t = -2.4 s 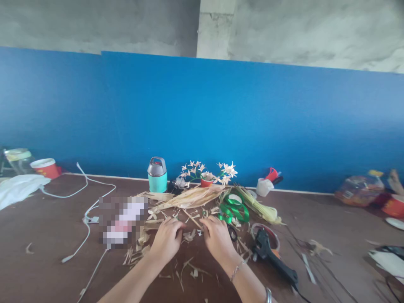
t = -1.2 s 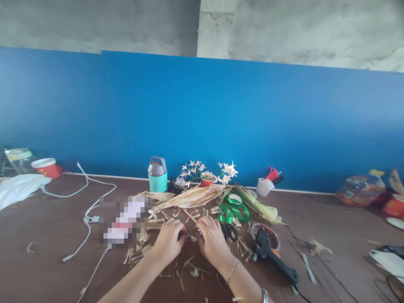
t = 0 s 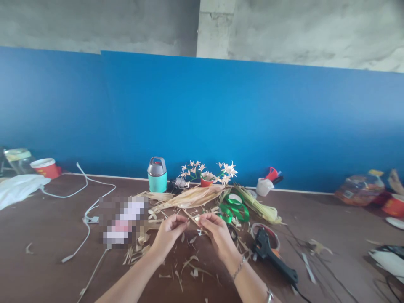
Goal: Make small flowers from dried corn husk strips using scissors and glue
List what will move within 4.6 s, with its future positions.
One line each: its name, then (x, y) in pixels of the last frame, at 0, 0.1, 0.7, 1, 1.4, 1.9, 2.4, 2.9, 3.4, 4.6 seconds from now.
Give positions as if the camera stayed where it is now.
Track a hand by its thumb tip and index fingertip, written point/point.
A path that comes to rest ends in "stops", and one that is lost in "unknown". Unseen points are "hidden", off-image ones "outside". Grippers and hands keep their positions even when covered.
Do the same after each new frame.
small pale husk flower piece: (197, 219) (197, 219) (200, 220) (196, 228) (190, 226) (189, 226) (190, 224) (198, 234) hidden hidden
left hand: (189, 224)/(187, 223) (189, 224)/(187, 223) (184, 232)/(188, 230) (192, 230)/(195, 228) (190, 224)/(188, 233) (187, 222)/(188, 231) (189, 225)/(188, 231) (183, 227)/(184, 233) (182, 233)/(184, 236) (184, 227)/(184, 232)
right hand: (201, 220)/(202, 221) (201, 220)/(202, 222) (202, 230)/(201, 221) (196, 234)/(197, 227) (188, 234)/(191, 236) (190, 230)/(193, 235) (192, 228)/(193, 233) (199, 239)/(196, 236) (201, 230)/(197, 234) (229, 215)/(224, 216)

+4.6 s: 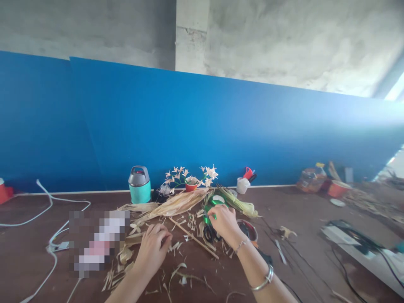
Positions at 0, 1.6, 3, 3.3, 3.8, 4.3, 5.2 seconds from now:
pale green corn husk leaf: (230, 200) hidden (179, 236) stops
left hand: (170, 235)/(171, 241) (172, 231)/(175, 235) (183, 239)/(176, 244) (181, 239)/(180, 248) (178, 238)/(177, 247) (178, 238)/(177, 248) (175, 245)/(176, 251)

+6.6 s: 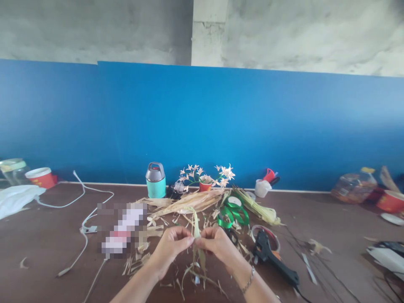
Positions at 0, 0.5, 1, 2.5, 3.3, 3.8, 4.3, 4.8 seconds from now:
pale green corn husk leaf: (198, 237) (196, 237) (194, 231) (243, 203) stops
thin corn husk strip: (192, 233) (191, 234) (189, 232) (184, 227) (177, 218) (188, 225) (186, 232) (189, 232)
left hand: (196, 238)/(193, 242) (193, 243)/(190, 246) (191, 238)/(190, 242) (185, 224)/(183, 229) (176, 221)/(175, 217) (183, 223)/(187, 230) (186, 232)/(187, 242) (185, 233)/(187, 236)
right hand: (193, 242)/(203, 247) (191, 243)/(200, 250) (192, 239)/(197, 247) (234, 203)/(237, 198) (198, 218)/(200, 225) (196, 230)/(190, 231) (193, 241)/(187, 242) (191, 228)/(193, 236)

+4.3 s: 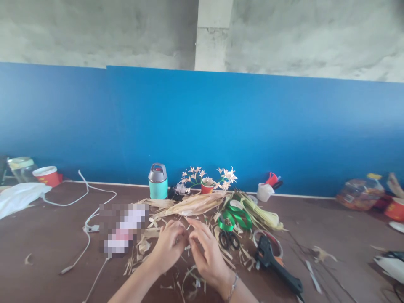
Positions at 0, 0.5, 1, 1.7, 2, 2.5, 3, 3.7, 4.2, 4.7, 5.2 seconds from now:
left hand: (187, 234)/(189, 244) (186, 235)/(188, 238) (190, 238)/(196, 239) (186, 236)/(189, 237) (188, 236)/(190, 238) (183, 236)/(186, 238) (186, 237)/(188, 240) (184, 237)/(185, 239) (189, 238)/(193, 234) (190, 236)/(188, 238) (187, 235)/(191, 240)
right hand: (195, 244)/(188, 244) (192, 230)/(194, 238) (193, 240)/(194, 244) (193, 236)/(194, 241) (193, 233)/(195, 240) (192, 236)/(191, 233) (193, 236)/(190, 236) (199, 232)/(197, 236) (198, 233)/(195, 239) stops

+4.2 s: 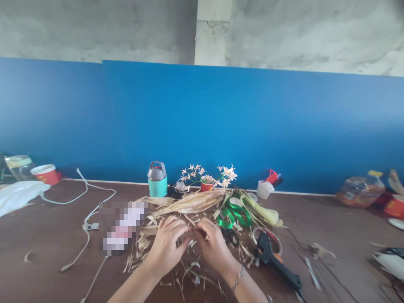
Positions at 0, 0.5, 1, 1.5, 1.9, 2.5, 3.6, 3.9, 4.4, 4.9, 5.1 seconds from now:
left hand: (189, 235)/(192, 231) (190, 233)/(188, 235) (186, 233)/(190, 237) (189, 233)/(190, 241) (188, 232)/(189, 239) (188, 232)/(190, 237) (192, 231)/(193, 235) (190, 227)/(189, 235) (194, 232)/(195, 242) stops
right hand: (197, 230)/(195, 237) (198, 231)/(195, 236) (196, 233)/(192, 236) (199, 235)/(195, 238) (196, 234)/(193, 235) (196, 231)/(194, 236) (188, 234)/(192, 245) (194, 231)/(192, 230) (198, 230)/(196, 236) (198, 230)/(195, 230) (198, 231)/(196, 236)

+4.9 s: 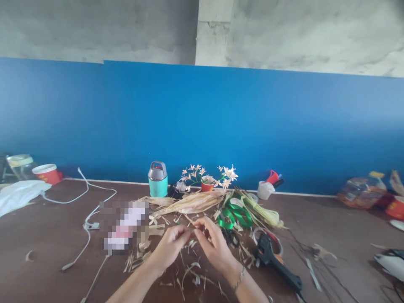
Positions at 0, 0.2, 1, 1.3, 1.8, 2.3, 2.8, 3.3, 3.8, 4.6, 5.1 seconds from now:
black hot glue gun: (273, 259) (273, 259) (273, 259) (273, 259) (273, 259) (273, 259) (273, 259) (273, 259) (273, 259) (278, 249) (245, 236)
thin corn husk strip: (193, 230) (193, 232) (191, 236) (191, 235) (192, 234) (193, 234) (193, 234) (193, 235) (192, 233) (200, 227) (203, 222)
left hand: (193, 231)/(194, 240) (194, 231)/(195, 240) (190, 237)/(191, 242) (189, 235)/(189, 241) (194, 234)/(195, 243) (193, 231)/(193, 236) (192, 233)/(191, 240) (195, 233)/(193, 240) (193, 232)/(191, 237) (203, 230)/(201, 236) (203, 226)/(202, 232)
right hand: (199, 231)/(195, 231) (198, 231)/(197, 237) (196, 234)/(196, 240) (196, 232)/(197, 239) (195, 228)/(197, 237) (199, 223)/(203, 234) (198, 224)/(202, 234) (195, 228)/(198, 237) (209, 216)/(207, 222) (277, 251)/(272, 241) (233, 236)/(235, 238)

